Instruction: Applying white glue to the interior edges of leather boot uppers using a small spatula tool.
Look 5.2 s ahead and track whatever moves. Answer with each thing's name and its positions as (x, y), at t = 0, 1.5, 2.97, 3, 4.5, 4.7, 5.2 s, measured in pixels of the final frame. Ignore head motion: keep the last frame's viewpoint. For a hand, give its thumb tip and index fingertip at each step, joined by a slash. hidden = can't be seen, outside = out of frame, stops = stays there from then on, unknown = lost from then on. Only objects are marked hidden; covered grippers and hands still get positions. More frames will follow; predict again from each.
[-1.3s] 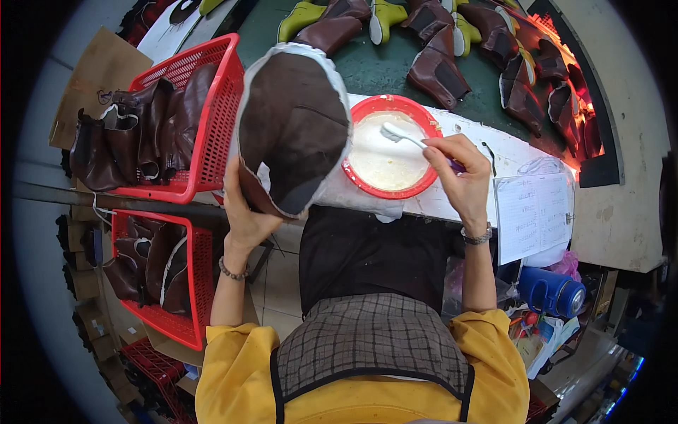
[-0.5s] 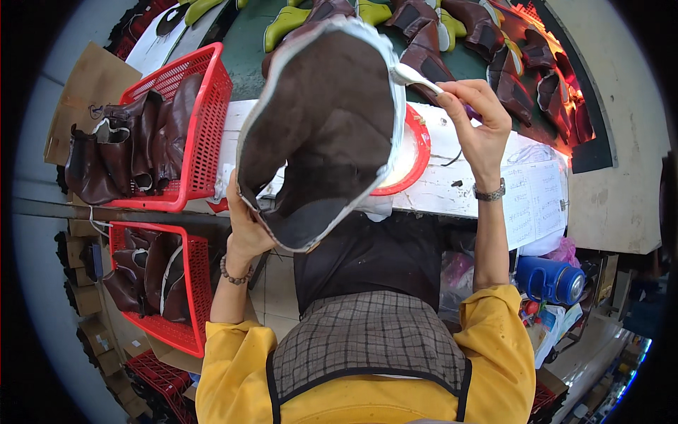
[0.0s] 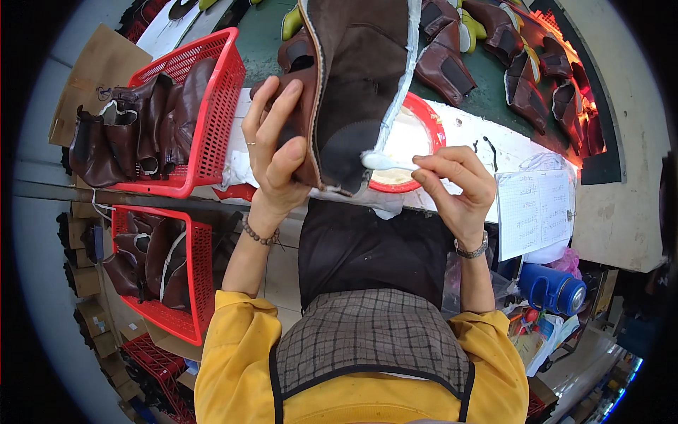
white toothbrush with purple handle: (400, 165) (400, 119) (407, 142) (400, 141) (472, 119) (471, 117) (466, 106)
brown leather boot upper: (350, 90) (339, 202) (328, 94) (328, 94) (266, 7) stops
brown leather boot upper: (93, 152) (93, 152) (93, 152) (93, 152) (93, 152) (91, 146) (145, 113)
left hand: (328, 156)/(303, 136) (283, 199)/(279, 142) (307, 146)/(275, 118) (305, 144)/(276, 123) (237, 11)/outside (110, 73)/(89, 62) (165, 127)/(172, 107)
right hand: (418, 173)/(423, 157) (416, 123)/(412, 111) (428, 158)/(430, 139) (424, 159)/(426, 140) (469, 130)/(467, 130) (470, 129)/(469, 129) (463, 117)/(463, 115)

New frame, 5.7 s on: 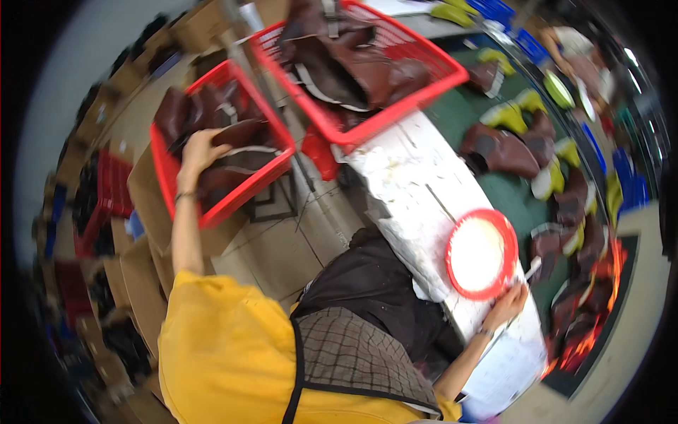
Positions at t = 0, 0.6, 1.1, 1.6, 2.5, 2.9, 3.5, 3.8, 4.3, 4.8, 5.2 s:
white toothbrush with purple handle: (528, 276) (523, 267) (532, 268) (560, 139) (531, 156) (551, 175) (506, 264) (513, 263) (499, 263) (495, 270) (507, 270)
brown leather boot upper: (239, 138) (346, 165) (437, 175) (453, 185) (434, 186) (434, 184) (430, 172) (420, 219) (456, 221) (443, 180) (436, 170)
brown leather boot upper: (500, 152) (500, 152) (500, 152) (500, 152) (493, 156) (521, 165) stops
left hand: (224, 145)/(219, 130) (329, 136)/(338, 113) (448, 207)/(471, 172) (439, 178)/(481, 157) (443, 204)/(435, 137) (434, 194)/(448, 135) (446, 166)/(451, 122) (441, 208)/(445, 197) (477, 207)/(486, 196) (426, 210)/(453, 143) (402, 193)/(435, 147)
right hand: (520, 283)/(516, 282) (521, 281)/(522, 275) (523, 275)/(521, 274) (555, 149)/(556, 149) (528, 176)/(540, 153) (547, 196)/(557, 185) (505, 276)/(507, 274) (515, 276)/(519, 271) (499, 274)/(507, 267) (498, 278)/(500, 279) (507, 286)/(511, 282)

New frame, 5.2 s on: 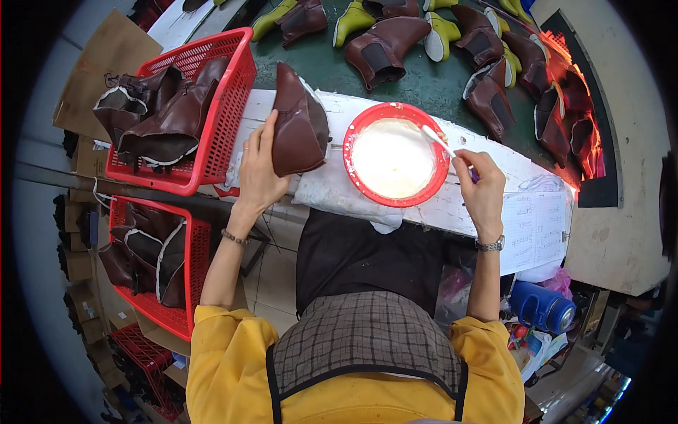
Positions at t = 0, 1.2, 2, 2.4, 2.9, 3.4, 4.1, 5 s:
white toothbrush with purple handle: (445, 147) (460, 103) (391, 195) (429, 151) (413, 138) (416, 132) (426, 155) (480, 131)
brown leather boot upper: (298, 125) (363, 126) (341, 98) (310, 103) (312, 162) (353, 193) (331, 190) (301, 23)
left hand: (290, 168)/(274, 111) (334, 204)/(288, 136) (310, 142)/(293, 134) (272, 153)/(251, 119) (253, 196)/(252, 187) (285, 219)/(300, 209) (277, 205)/(292, 179) (288, 47)/(295, 41)
right hand: (458, 162)/(459, 155) (470, 119)/(471, 112) (410, 203)/(413, 190) (441, 159)/(441, 157) (435, 153)/(435, 140) (438, 141)/(439, 129) (438, 160)/(442, 146) (472, 142)/(469, 140)

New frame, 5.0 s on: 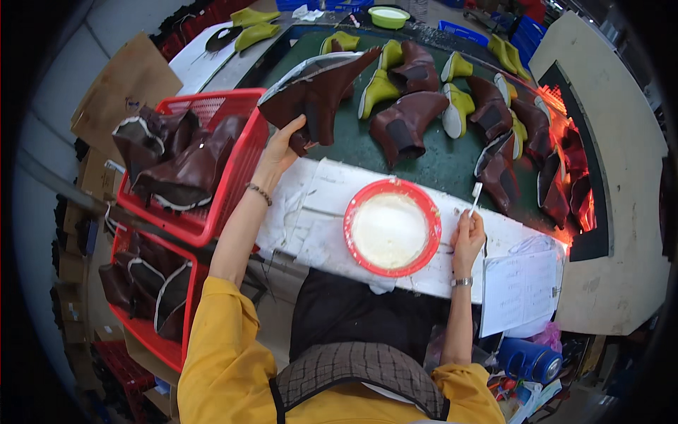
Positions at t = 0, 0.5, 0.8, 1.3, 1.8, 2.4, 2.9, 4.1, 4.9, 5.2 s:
white toothbrush with purple handle: (474, 204) (468, 216) (471, 209) (472, 205) (465, 202) (430, 228) (425, 234) (385, 233) (414, 237) (412, 235)
brown leather boot upper: (312, 93) (330, 69) (300, 101) (298, 120) stops
brown leather boot upper: (185, 173) (185, 173) (185, 173) (170, 183) (185, 156) (290, 208) (283, 213) (312, 244) (284, 213) (294, 205)
left hand: (299, 118)/(306, 111) (322, 84)/(324, 82) (298, 114)/(302, 112) (229, 140)/(213, 112) (170, 142)/(163, 135) (248, 227)/(264, 209) (287, 174)/(245, 152) (323, 213)/(325, 202) (304, 184)/(300, 165) (302, 228)/(275, 170)
right hand: (465, 215)/(463, 212) (456, 226)/(459, 221) (459, 221)/(461, 215) (462, 216)/(458, 217) (458, 215)/(453, 214) (441, 233)/(443, 227) (440, 242)/(444, 233) (396, 239)/(399, 228) (426, 236)/(428, 233) (424, 239)/(427, 236)

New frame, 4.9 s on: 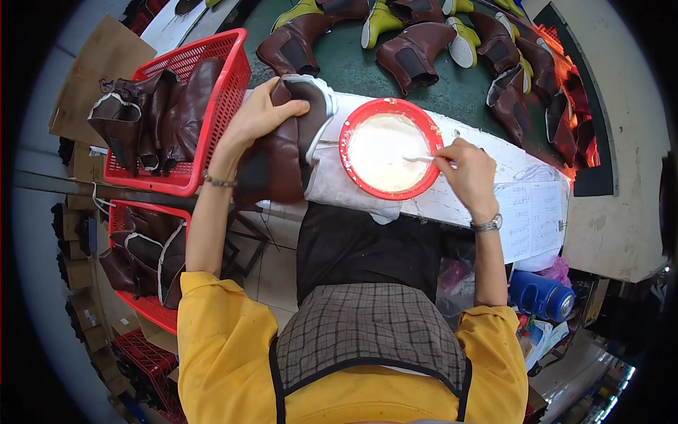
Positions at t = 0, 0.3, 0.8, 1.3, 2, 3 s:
white toothbrush with purple handle: (426, 159) (424, 157) (428, 142) (415, 112) (419, 129) (401, 152)
brown leather boot upper: (284, 143) (294, 134) (286, 127) (329, 151) (330, 147) (303, 100)
left hand: (303, 107)/(297, 90) (304, 158)/(269, 99) (285, 185)/(253, 121) (302, 234)/(274, 153) (302, 224)/(279, 148) (306, 178)/(270, 132)
right hand: (439, 158)/(440, 156) (437, 161)/(440, 159) (440, 151)/(442, 146) (422, 116)/(422, 107) (433, 137)/(433, 128) (418, 162)/(423, 148)

